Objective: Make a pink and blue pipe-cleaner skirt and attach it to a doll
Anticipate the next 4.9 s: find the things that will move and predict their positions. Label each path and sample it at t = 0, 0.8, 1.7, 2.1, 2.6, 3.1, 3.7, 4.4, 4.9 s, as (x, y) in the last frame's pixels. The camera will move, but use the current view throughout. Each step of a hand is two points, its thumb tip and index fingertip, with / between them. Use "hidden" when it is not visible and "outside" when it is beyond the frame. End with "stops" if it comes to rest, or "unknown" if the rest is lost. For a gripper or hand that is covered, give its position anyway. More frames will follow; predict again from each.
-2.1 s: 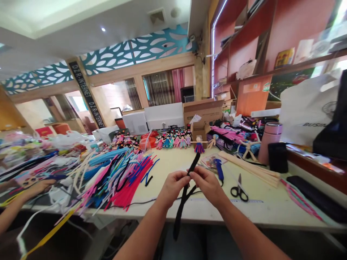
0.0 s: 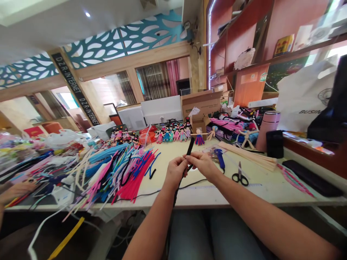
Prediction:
long black pipe cleaner: (182, 173) (177, 161) (178, 162) (176, 166) (182, 163) (182, 169) (191, 175) (190, 177) (195, 170)
left hand: (190, 158)/(189, 165) (181, 150)/(182, 153) (181, 154)/(182, 158) (180, 152)/(182, 155) (187, 151)/(188, 153) (189, 159)/(189, 162) (197, 163)/(198, 164) (196, 164)/(197, 167) (191, 164)/(193, 166)
right hand: (185, 157)/(185, 161) (196, 120)/(198, 122) unknown

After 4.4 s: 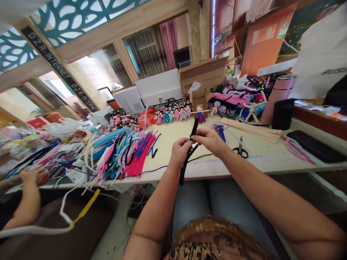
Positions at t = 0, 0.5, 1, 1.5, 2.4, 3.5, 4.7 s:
long black pipe cleaner: (188, 154) (192, 147) (195, 168) (196, 167) (190, 163) (195, 171) (198, 165)
left hand: (193, 141)/(194, 144) (189, 142)/(191, 144) (193, 150)/(193, 147) (190, 148)/(188, 145) (193, 148)/(193, 149) (193, 150)/(193, 149) (198, 149)/(195, 151)
right hand: (191, 137)/(193, 139) (195, 134)/(196, 135) (199, 141)/(200, 142) (202, 142)/(202, 142) (195, 144)/(197, 144) (199, 154)/(200, 154) (196, 155)/(195, 156)

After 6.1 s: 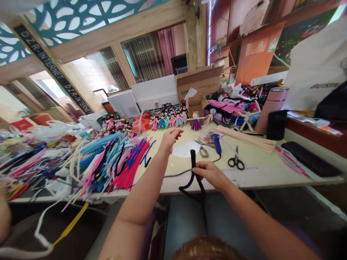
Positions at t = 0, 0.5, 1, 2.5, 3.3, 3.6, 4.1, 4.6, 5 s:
long black pipe cleaner: (193, 181) (198, 163) hidden (178, 157) (179, 158) (179, 158) (178, 159) (178, 159) (178, 155)
left hand: (181, 128)/(183, 131) (193, 98)/(192, 102) (192, 102)/(192, 97) (179, 140)/(179, 137) (180, 141)/(181, 137) stops
right hand: (192, 170)/(196, 174) (199, 167)/(202, 171) unknown

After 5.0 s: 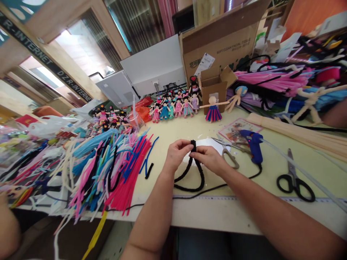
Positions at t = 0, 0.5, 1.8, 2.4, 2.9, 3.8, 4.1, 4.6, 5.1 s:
long black pipe cleaner: (191, 172) (190, 167) (193, 166) (194, 166) (189, 164) (178, 158) stops
grey-handled scissors: (228, 151) (228, 151) (228, 151) (228, 151) (221, 144) (214, 143) (214, 140) (209, 144) (208, 151)
left hand: (193, 146)/(191, 144) (192, 145)/(189, 144) (191, 142)/(191, 145) (198, 142)/(197, 149) (194, 143)/(198, 148) (182, 138)/(186, 141) (183, 138)/(186, 142) (182, 139)/(184, 142) (185, 140)/(187, 144)
right hand: (190, 154)/(197, 159) (190, 153)/(196, 159) (192, 151)/(195, 156) (196, 145)/(200, 149) (226, 151)/(226, 141) (223, 145)/(220, 138) (218, 143)/(216, 132) (203, 147)/(201, 144) (201, 152)/(199, 150)

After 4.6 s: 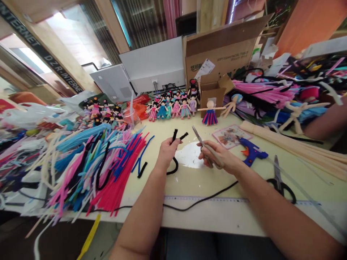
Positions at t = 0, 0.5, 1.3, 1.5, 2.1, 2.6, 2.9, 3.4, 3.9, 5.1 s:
long black pipe cleaner: (175, 157) (176, 159) (176, 159) (176, 159) (175, 157) (177, 158) (177, 157) (175, 157) (176, 158) (193, 166)
grey-handled scissors: (205, 147) (204, 153) (204, 152) (205, 150) (203, 152) (209, 162) stops
left hand: (180, 139)/(181, 143) (182, 141)/(183, 145) (182, 141)/(183, 145) (182, 141)/(183, 145) (178, 137)/(179, 141) (180, 138)/(181, 142) (177, 138)/(180, 142) (174, 136)/(178, 142) (176, 137)/(180, 141) (200, 150)/(200, 157)
right hand: (201, 149)/(198, 146) (197, 154)/(195, 151) (198, 153)/(197, 153) (199, 150)/(198, 153) (208, 157)/(204, 148) (203, 141)/(203, 141) (187, 114)/(187, 115) (182, 111)/(183, 113) (199, 98)/(196, 97) (207, 135)/(208, 139)

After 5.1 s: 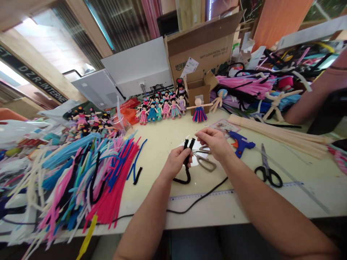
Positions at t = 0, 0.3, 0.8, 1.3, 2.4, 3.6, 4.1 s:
long black pipe cleaner: (187, 165) (186, 165) (181, 164) (179, 162) (186, 168) (195, 184) (192, 181)
left hand: (191, 148)/(192, 155) (190, 148)/(191, 155) (182, 144)/(185, 150) (179, 143)/(183, 150) (188, 147)/(193, 153) (176, 146)/(183, 145) (177, 146)/(184, 145)
right hand: (196, 133)/(197, 137) (191, 137)/(192, 139) (194, 74)/(198, 78) (190, 82)/(193, 74) (185, 145)/(189, 148) (181, 151)/(185, 155) (181, 151)/(185, 154)

